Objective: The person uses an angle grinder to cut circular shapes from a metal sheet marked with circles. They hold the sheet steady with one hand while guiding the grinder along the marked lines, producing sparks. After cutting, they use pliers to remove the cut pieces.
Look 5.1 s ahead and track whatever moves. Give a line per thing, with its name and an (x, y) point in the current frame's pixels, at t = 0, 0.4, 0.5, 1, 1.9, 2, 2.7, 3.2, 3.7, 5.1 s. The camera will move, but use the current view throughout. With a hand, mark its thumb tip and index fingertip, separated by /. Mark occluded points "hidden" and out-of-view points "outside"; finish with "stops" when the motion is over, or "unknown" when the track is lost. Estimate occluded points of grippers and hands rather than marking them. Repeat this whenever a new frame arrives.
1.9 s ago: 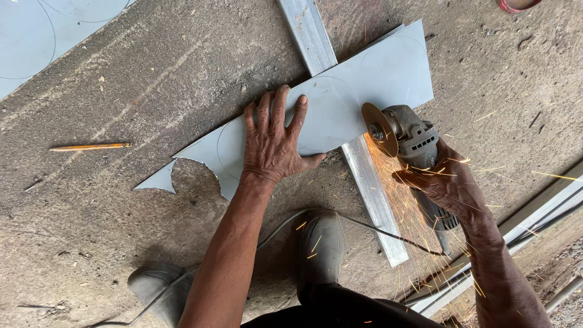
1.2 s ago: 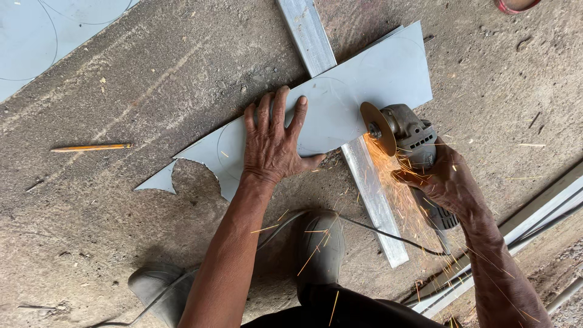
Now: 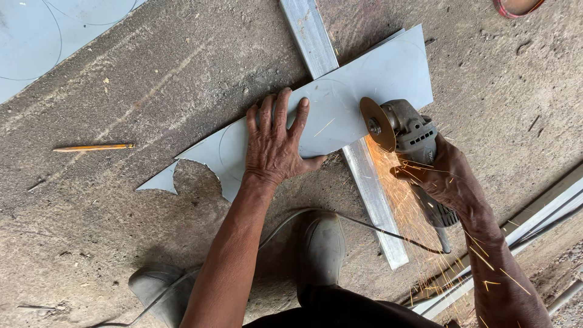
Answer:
angle grinder: (418, 159) (418, 155) (418, 154) (419, 156) (417, 148) (417, 147) (414, 155) (415, 153) (416, 140) (416, 144)
right hand: (398, 178)/(413, 144) (395, 172)/(412, 141) (394, 170)/(410, 140) (396, 172)/(415, 139) (392, 167)/(409, 137) (392, 165)/(410, 137) (389, 176)/(401, 144) (390, 170)/(412, 139) (390, 159)/(409, 132) (390, 160)/(408, 131)

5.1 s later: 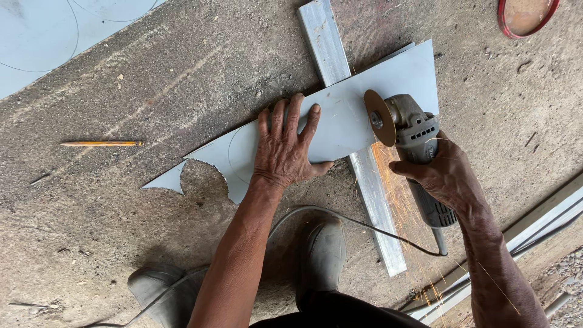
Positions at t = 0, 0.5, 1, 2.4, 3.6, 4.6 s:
angle grinder: (419, 155) (419, 151) (417, 145) (413, 145) (413, 131) (410, 137)
right hand: (393, 170)/(412, 142) (392, 167)/(415, 138) (389, 162)/(410, 131) (387, 161)/(409, 135) (387, 150)/(408, 127) (386, 155)/(406, 130)

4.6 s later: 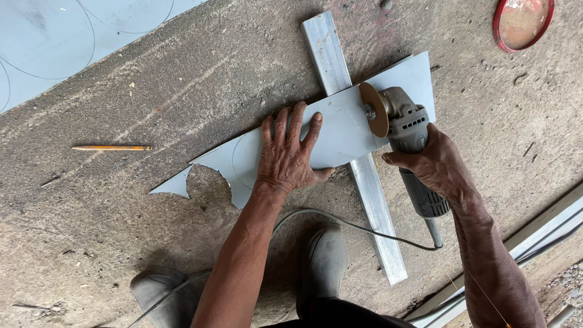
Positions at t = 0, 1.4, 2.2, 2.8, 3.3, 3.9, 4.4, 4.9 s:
angle grinder: (411, 146) (438, 162) (436, 172) (434, 174) (441, 176) (426, 186) (417, 192) (423, 194)
gray metal sheet strip with a curved notch: (323, 130) (300, 145) (303, 143) (299, 142) (337, 120) (347, 116) (347, 121) (355, 120)
left hand: (329, 171)/(318, 116) (309, 95)/(294, 96) (309, 107)/(296, 114) (291, 196)/(272, 130) (332, 167)/(316, 104) (320, 114)/(295, 108) (331, 106)/(305, 100) (338, 107)/(313, 102)
right hand: (387, 163)/(407, 139) (415, 174)/(428, 157) (413, 185)/(425, 165) (412, 187)/(426, 166) (418, 190)/(432, 170) (403, 200)/(418, 183) (394, 209)/(411, 189) (401, 209)/(418, 185)

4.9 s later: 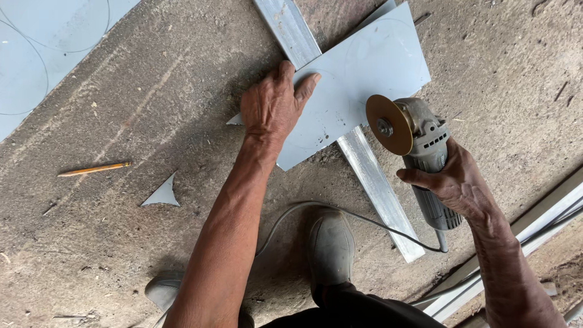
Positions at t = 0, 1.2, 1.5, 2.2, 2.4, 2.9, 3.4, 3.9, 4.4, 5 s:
left hand: (315, 78)/(289, 78) (305, 69)/(288, 82) stops
right hand: (402, 179)/(421, 150) (401, 181)/(416, 147) (399, 180)/(414, 148) (401, 179)/(415, 150) (403, 180)/(416, 144) (405, 180)/(420, 148) (402, 177)/(415, 146) (402, 178)/(416, 140) (403, 174)/(416, 143) (401, 170)/(415, 135)

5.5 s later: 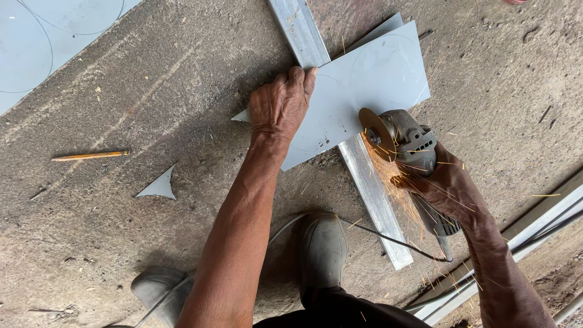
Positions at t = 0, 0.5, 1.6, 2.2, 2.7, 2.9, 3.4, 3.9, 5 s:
angle grinder: (417, 165) (418, 164) (418, 157) (417, 153) (418, 152) (419, 152) (419, 155) (418, 152) (415, 146)
right hand: (398, 186)/(414, 153) (396, 184)/(406, 143) (401, 177)/(413, 143) (396, 174)/(411, 141) (399, 164)/(408, 136) (396, 173)/(409, 142) (398, 177)/(409, 137) (395, 173)/(406, 139) (393, 169)/(409, 134)

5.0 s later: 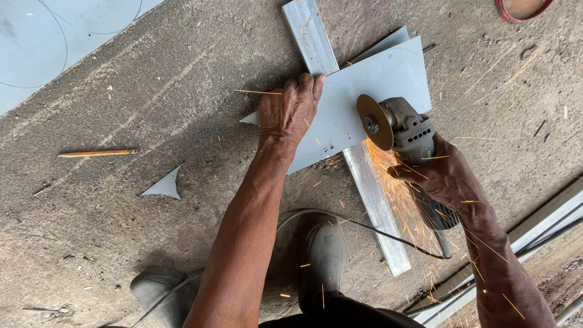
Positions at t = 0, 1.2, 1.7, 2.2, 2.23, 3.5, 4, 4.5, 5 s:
angle grinder: (415, 156) (414, 153) (414, 148) (414, 148) (414, 147) (413, 139) (412, 137) stops
right hand: (394, 177)/(410, 144) (390, 172)/(407, 144) (387, 167)/(408, 139) (389, 167)/(406, 137) (389, 167)/(405, 138) (387, 158)/(406, 130) (387, 157)/(405, 127) (385, 156)/(405, 128) (383, 152)/(405, 122)

